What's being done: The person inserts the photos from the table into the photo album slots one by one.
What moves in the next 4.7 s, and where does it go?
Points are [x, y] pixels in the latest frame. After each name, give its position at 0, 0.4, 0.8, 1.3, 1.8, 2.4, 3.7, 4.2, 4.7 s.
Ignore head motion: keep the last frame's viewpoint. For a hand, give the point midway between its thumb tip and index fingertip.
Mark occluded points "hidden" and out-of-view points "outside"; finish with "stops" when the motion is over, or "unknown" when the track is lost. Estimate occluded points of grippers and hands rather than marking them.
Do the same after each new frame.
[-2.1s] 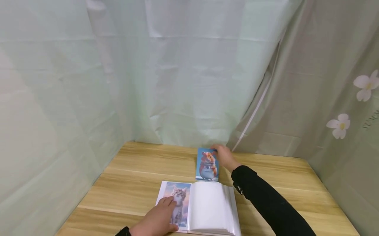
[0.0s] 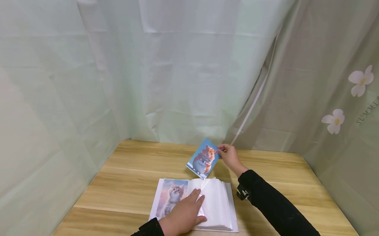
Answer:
blue hamster photo: hidden [208, 163] [207, 164] [205, 164] [205, 171] [206, 181] [205, 191] [206, 193] [205, 199]

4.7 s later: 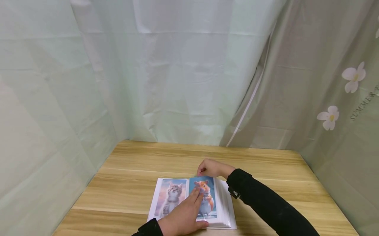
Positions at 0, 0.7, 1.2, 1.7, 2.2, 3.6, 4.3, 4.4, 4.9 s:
left hand: [201, 209] [201, 210] [201, 210] [201, 211] [201, 210] [152, 196] [149, 194] [149, 193] [156, 184]
right hand: [193, 177] [193, 178] [205, 174] [213, 186] [212, 191] stops

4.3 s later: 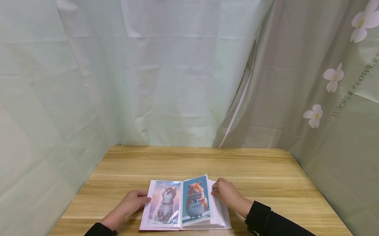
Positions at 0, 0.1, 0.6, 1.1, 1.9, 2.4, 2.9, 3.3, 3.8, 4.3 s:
pastel kitten photo: [165, 203] [165, 203] [169, 197] [178, 194] hidden hidden hidden hidden hidden hidden
white photo album: [185, 205] [186, 205] [188, 203] [197, 204] [203, 204] stops
left hand: [143, 198] [143, 197] [150, 187] [171, 184] [200, 194] [198, 202] [197, 204] [196, 202] [189, 197] [188, 196]

